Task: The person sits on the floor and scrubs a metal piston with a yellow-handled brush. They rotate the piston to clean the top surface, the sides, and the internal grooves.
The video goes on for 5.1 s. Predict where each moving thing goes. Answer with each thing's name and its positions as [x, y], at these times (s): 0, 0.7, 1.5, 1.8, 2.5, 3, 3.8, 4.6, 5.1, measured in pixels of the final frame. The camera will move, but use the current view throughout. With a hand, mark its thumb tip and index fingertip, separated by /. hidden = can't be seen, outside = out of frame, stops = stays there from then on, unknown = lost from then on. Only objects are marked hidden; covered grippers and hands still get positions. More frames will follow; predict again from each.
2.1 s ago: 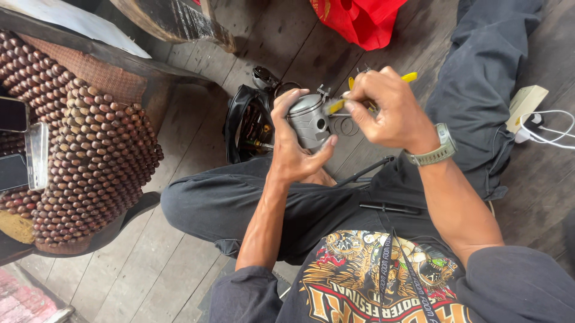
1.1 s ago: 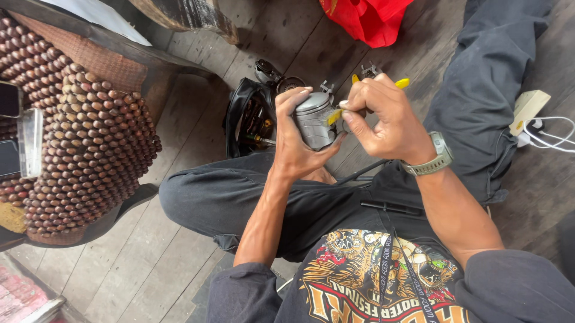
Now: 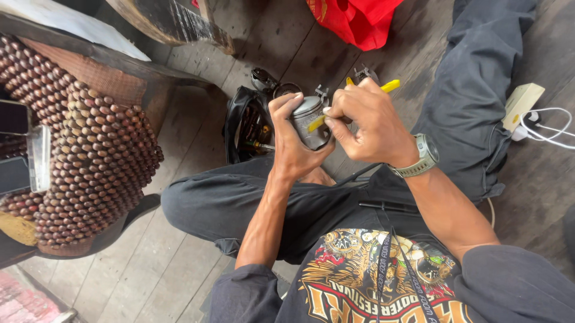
yellow-handled brush: [350, 108] [366, 97] [356, 103] [354, 105] [363, 98] [357, 103] [370, 92] [362, 96] [366, 95]
left hand: [333, 131]/[299, 98] [331, 132]/[297, 97] [346, 137]/[309, 95] [339, 132]/[303, 96] [337, 132]/[300, 95] [340, 132]/[308, 94] [342, 137]/[294, 89] [339, 132]/[294, 88] [338, 131]/[299, 88]
right hand: [327, 116]/[336, 123] [343, 104]/[350, 111] [335, 109]/[342, 110] [334, 110]/[340, 114] [342, 104]/[349, 107] [334, 112]/[341, 112] [349, 97]/[356, 99] [345, 102]/[352, 103] [347, 98]/[354, 101]

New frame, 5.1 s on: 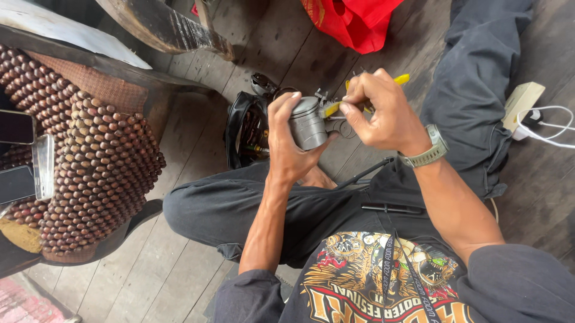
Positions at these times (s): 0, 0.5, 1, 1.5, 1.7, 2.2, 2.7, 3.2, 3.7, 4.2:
yellow-handled brush: [363, 97] [361, 100] [363, 98] [351, 112] [358, 106] [363, 102] [361, 106] [348, 117] [357, 109] [360, 105]
left hand: [336, 133]/[296, 92] [336, 129]/[297, 93] [336, 134]/[296, 93] [334, 138]/[296, 93] [336, 138]/[295, 92] [338, 148]/[293, 86] [332, 150]/[297, 90] [271, 123]/[297, 88] [281, 125]/[304, 90] [274, 122]/[293, 89]
right hand: [344, 101]/[351, 104] [337, 106]/[346, 108] [339, 105]/[347, 105] [327, 122]/[337, 123] [335, 115]/[342, 117] [340, 107]/[347, 111] [338, 112]/[345, 114] [326, 125]/[334, 129] [333, 114]/[339, 117] [335, 110]/[342, 115]

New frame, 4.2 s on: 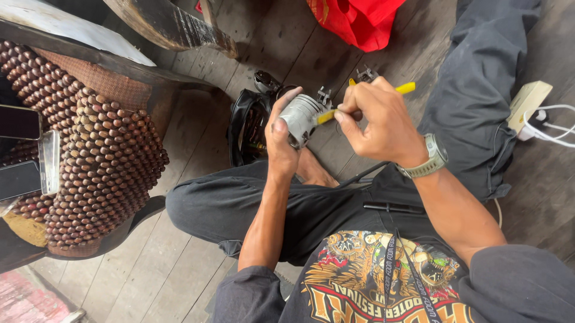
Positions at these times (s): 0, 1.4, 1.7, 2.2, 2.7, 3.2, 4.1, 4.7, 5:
yellow-handled brush: [363, 104] [357, 108] [357, 108] [343, 128] [344, 133] [357, 118] [355, 121] [344, 139] [330, 153]
left hand: [277, 120]/[296, 87] [264, 121]/[290, 89] [271, 119]/[290, 89] [270, 121]/[290, 90] [272, 123]/[291, 91] [270, 123]/[294, 92] [273, 124]/[295, 92] [267, 123]/[285, 87] [265, 123]/[286, 89]
right hand: [338, 109]/[345, 114] [332, 113]/[339, 117] [333, 113]/[340, 118] [317, 133]/[327, 137] [319, 133]/[326, 141] [333, 117]/[340, 128] [330, 119]/[337, 130] [324, 130]/[332, 135] [319, 139]/[324, 144]

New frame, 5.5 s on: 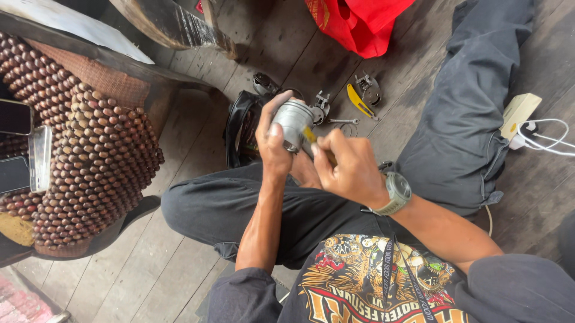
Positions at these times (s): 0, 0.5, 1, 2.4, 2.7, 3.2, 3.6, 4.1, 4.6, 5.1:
metal piston: [293, 124] [296, 125] [294, 124] [290, 123] [292, 124] [292, 124] [284, 124] [307, 129] [313, 132] [320, 147]
yellow-handled brush: [328, 157] [328, 148] [328, 149] [323, 164] [322, 166] [322, 167] [329, 162] [364, 105] [365, 110] [360, 113]
left hand: [277, 127]/[288, 92] [282, 128]/[294, 94] [279, 127]/[292, 93] [263, 122]/[290, 92] [266, 123]/[292, 94] [266, 123]/[292, 93] [247, 115]/[289, 89] [281, 124]/[314, 99] [293, 124]/[323, 110] [308, 125]/[329, 132]
right hand: [317, 146]/[320, 149] [315, 137]/[320, 141] [314, 137]/[319, 141] [310, 153]/[314, 160] [307, 156]/[312, 163] [309, 155]/[312, 165] [312, 157]/[318, 159] [337, 110]/[337, 112] [337, 116]/[342, 120] [335, 124]/[344, 129]

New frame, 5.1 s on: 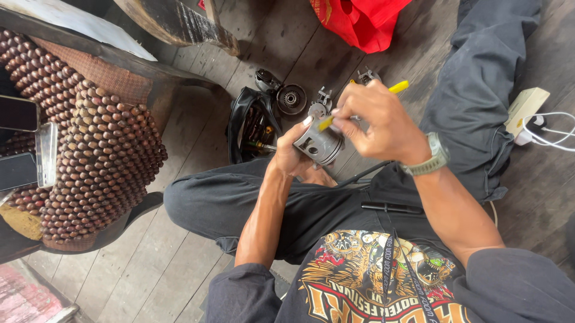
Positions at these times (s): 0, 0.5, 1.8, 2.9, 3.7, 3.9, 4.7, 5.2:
metal piston: [320, 143] [323, 144] [322, 133] [321, 127] [321, 126] [316, 126] stops
yellow-handled brush: [359, 108] [357, 114] [371, 100] [364, 105] [366, 104] [372, 100] [370, 94] [368, 100]
left hand: [308, 120]/[330, 127] [317, 120]/[336, 130] [300, 103]/[318, 116] [301, 103]/[323, 108] [304, 106]/[329, 109] [297, 100]/[320, 98] [291, 106]/[320, 98] [295, 106]/[319, 97]
right hand: [334, 118]/[343, 124] [331, 127]/[341, 133] [346, 112]/[356, 118] [339, 114]/[349, 119] [340, 112]/[352, 120] [348, 107]/[358, 114] [342, 101]/[352, 104] [333, 105]/[344, 117]

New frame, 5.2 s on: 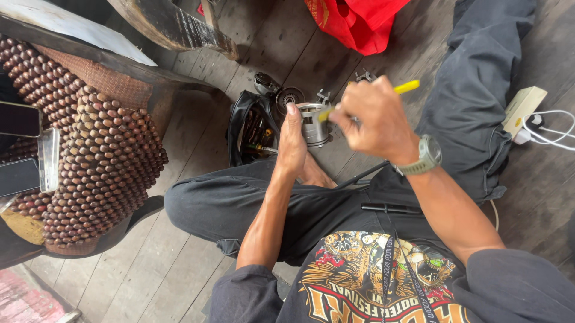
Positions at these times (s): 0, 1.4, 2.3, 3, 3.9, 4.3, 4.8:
metal piston: [313, 125] [308, 111] [305, 108] [308, 105] [304, 106] [302, 101] [309, 99]
yellow-handled brush: [366, 101] [353, 114] [355, 112] [365, 107] [373, 99] [377, 81] [357, 102]
left hand: [293, 109]/[317, 100] [287, 103]/[301, 99] [282, 100]/[295, 82] [282, 99]/[295, 79] [275, 101]/[288, 79] [284, 97]/[292, 75] [287, 91]/[287, 76]
right hand: [331, 107]/[342, 119] [326, 124]/[337, 131] [329, 124]/[341, 131] [337, 119]/[351, 127] [343, 108]/[356, 115] [371, 80]/[376, 79] [345, 104]/[346, 98]

